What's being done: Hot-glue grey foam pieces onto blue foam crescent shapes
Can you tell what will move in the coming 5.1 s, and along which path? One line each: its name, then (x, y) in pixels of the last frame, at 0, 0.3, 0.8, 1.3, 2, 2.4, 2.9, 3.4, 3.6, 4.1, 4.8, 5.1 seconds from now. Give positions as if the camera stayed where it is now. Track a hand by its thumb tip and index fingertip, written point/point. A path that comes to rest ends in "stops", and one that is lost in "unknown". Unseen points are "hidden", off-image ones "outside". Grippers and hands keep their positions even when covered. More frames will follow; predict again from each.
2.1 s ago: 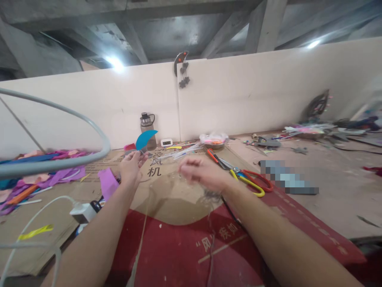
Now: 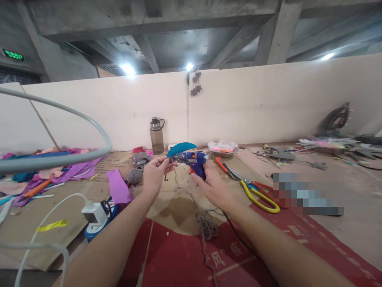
blue foam crescent with grey tip: (180, 148) (180, 148) (181, 149) (180, 148) (177, 147) (176, 146) (175, 145) (179, 148) (183, 151) (187, 156) (191, 155) (191, 155)
blue hot glue gun: (195, 161) (193, 162) (192, 163) (192, 164) (194, 162) (195, 161) (197, 160) (205, 168) (213, 176) stops
left hand: (170, 158)/(169, 157) (171, 159)/(171, 158) (171, 159)/(171, 159) (172, 158)/(171, 159) (169, 158)/(170, 157) (169, 157)/(169, 157) (168, 157)/(168, 157) (170, 160)/(169, 158) (170, 162)/(171, 161) (176, 164)/(177, 163) (182, 165)/(178, 166) (182, 166)/(178, 165)
right hand: (194, 172)/(192, 165) (193, 172)/(190, 161) (193, 173)/(190, 163) (194, 174)/(190, 163) (195, 172)/(193, 158) (196, 171)/(194, 160) (198, 170)/(196, 159) (203, 170)/(206, 172) (209, 167)/(216, 175) (180, 169)/(184, 167) (193, 162)/(193, 166) (192, 163)/(194, 170)

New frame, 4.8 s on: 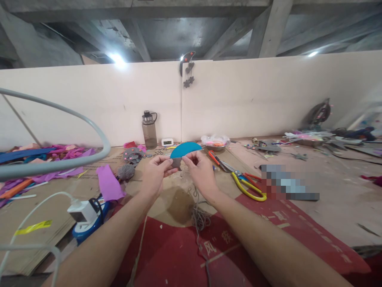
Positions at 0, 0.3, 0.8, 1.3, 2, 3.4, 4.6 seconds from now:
blue foam crescent with grey tip: (183, 149) (184, 149) (187, 149) (180, 158) (171, 165) (131, 152) (176, 164)
grey yarn: (200, 217) (200, 216) (200, 217) (199, 218) (200, 218) (220, 195) (225, 224)
left hand: (174, 159)/(171, 161) (174, 160)/(171, 160) (177, 159)/(177, 160) (173, 156)/(180, 168) (176, 161)/(177, 162) (140, 150)/(139, 150) (183, 170)/(181, 174)
right hand: (185, 156)/(186, 160) (184, 157)/(186, 164) (187, 156)/(190, 164) (187, 163)/(187, 166) (180, 172)/(174, 167) (205, 151)/(200, 161) (187, 163)/(187, 166)

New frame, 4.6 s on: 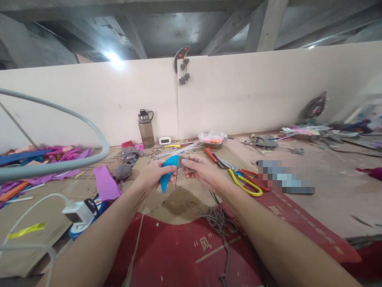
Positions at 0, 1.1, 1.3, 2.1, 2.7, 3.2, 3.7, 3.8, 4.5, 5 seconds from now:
blue foam crescent with grey tip: (171, 163) (171, 159) (173, 161) (164, 155) (109, 142) (116, 148) (126, 141) (134, 144) (156, 159) (163, 159)
grey yarn: (220, 221) (218, 219) (214, 217) (213, 214) (204, 215) (173, 105) (168, 186) (168, 193) (169, 190) (178, 167)
left hand: (178, 168)/(176, 172) (176, 165)/(175, 171) (177, 167)/(177, 173) (170, 160)/(169, 165) (117, 145)/(115, 140) (123, 148)/(119, 143) (130, 144)/(130, 141) (139, 146)/(139, 145) (161, 162)/(162, 163) (167, 165)/(166, 166)
right hand: (181, 161)/(182, 164) (183, 155)/(182, 161) (181, 165)/(182, 167) (180, 160)/(176, 161) (172, 159)/(169, 165) (151, 74)/(145, 85) unknown

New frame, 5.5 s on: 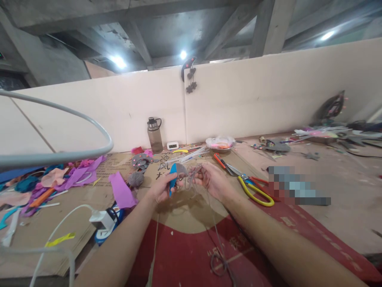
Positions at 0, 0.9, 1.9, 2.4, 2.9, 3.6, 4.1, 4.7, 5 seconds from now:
blue foam crescent with grey tip: (175, 169) (121, 156) (165, 163) (162, 161) (161, 162) (165, 163) (167, 164) stops
blue hot glue gun: (210, 173) (210, 173) (210, 173) (210, 173) (207, 169) (201, 162) (194, 169) stops
grey yarn: (195, 175) (240, 165) (202, 220) (206, 224) stops
left hand: (178, 173)/(179, 173) (120, 153)/(121, 153) (169, 168)/(168, 168) (167, 163)/(165, 166) (168, 164)/(168, 167) (170, 168)/(169, 171) (171, 170)/(172, 173) stops
right hand: (200, 164)/(201, 167) (251, 147)/(252, 147) (180, 194)/(181, 203) (191, 190)/(197, 197) unknown

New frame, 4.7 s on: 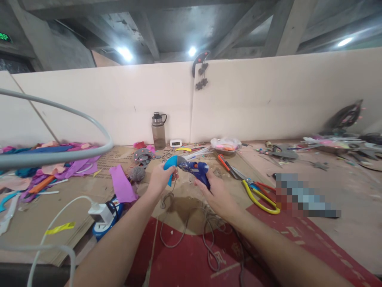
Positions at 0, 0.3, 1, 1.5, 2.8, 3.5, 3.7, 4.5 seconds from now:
blue hot glue gun: (198, 169) (198, 169) (199, 168) (202, 167) (205, 165) (207, 164) (208, 163) (204, 166)
right hand: (198, 180)/(197, 174) (198, 180)/(197, 173) (199, 178)/(197, 171) (201, 177)/(198, 169) (203, 174)/(201, 166) (205, 173)/(203, 162) (206, 173)/(204, 163) (202, 176)/(201, 168)

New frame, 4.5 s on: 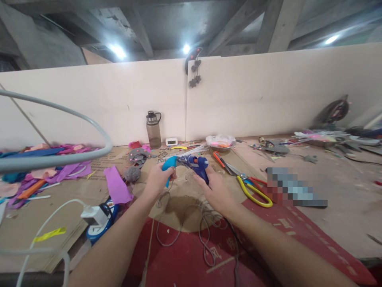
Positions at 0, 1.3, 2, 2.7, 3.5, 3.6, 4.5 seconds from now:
blue foam crescent with grey tip: (170, 162) (161, 159) (170, 158) (174, 166) (181, 167) stops
blue hot glue gun: (198, 164) (204, 162) (209, 170) hidden hidden hidden hidden
grey yarn: (205, 226) (205, 226) (205, 226) (206, 222) (208, 218) stops
left hand: (173, 170)/(174, 172) (167, 163)/(167, 165) (175, 164)/(174, 167) (176, 172)/(177, 173) (182, 174)/(181, 177) stops
right hand: (196, 174)/(195, 167) (203, 167)/(198, 170) (186, 171)/(186, 166) (183, 165)/(180, 167) (193, 159)/(189, 161) stops

